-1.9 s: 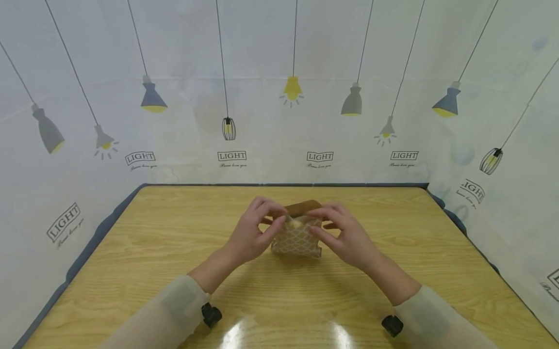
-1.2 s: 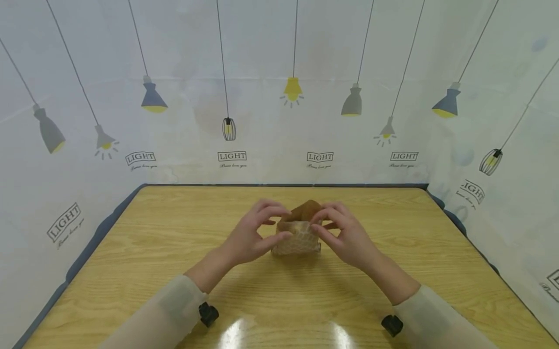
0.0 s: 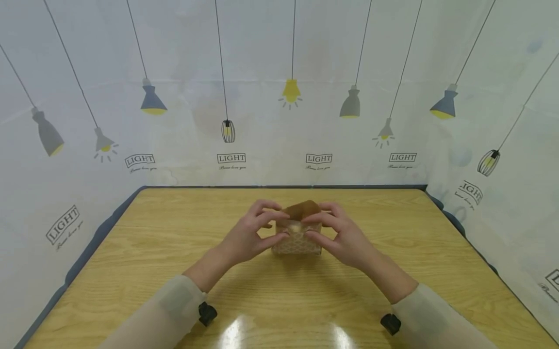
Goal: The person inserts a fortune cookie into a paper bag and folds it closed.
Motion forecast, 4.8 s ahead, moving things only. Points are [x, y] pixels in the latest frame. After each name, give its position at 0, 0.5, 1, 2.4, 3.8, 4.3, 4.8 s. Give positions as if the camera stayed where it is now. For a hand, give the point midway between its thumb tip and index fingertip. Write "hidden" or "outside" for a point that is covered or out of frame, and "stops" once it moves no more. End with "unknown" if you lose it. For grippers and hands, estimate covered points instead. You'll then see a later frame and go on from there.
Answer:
brown paper bag with white lattice pattern: [298, 231] [299, 231] [298, 235] [300, 241] [298, 253] [298, 260] [297, 258]

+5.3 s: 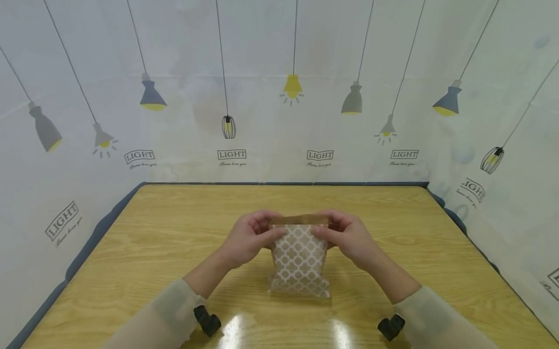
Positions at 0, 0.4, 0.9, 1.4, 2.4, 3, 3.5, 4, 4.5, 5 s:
right hand: [310, 223] [312, 222] [312, 226] [310, 225] [300, 229] stops

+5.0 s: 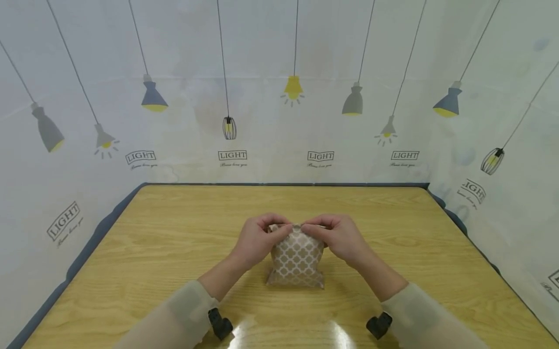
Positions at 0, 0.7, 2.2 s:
left hand: [293, 225] [291, 224] [277, 220]

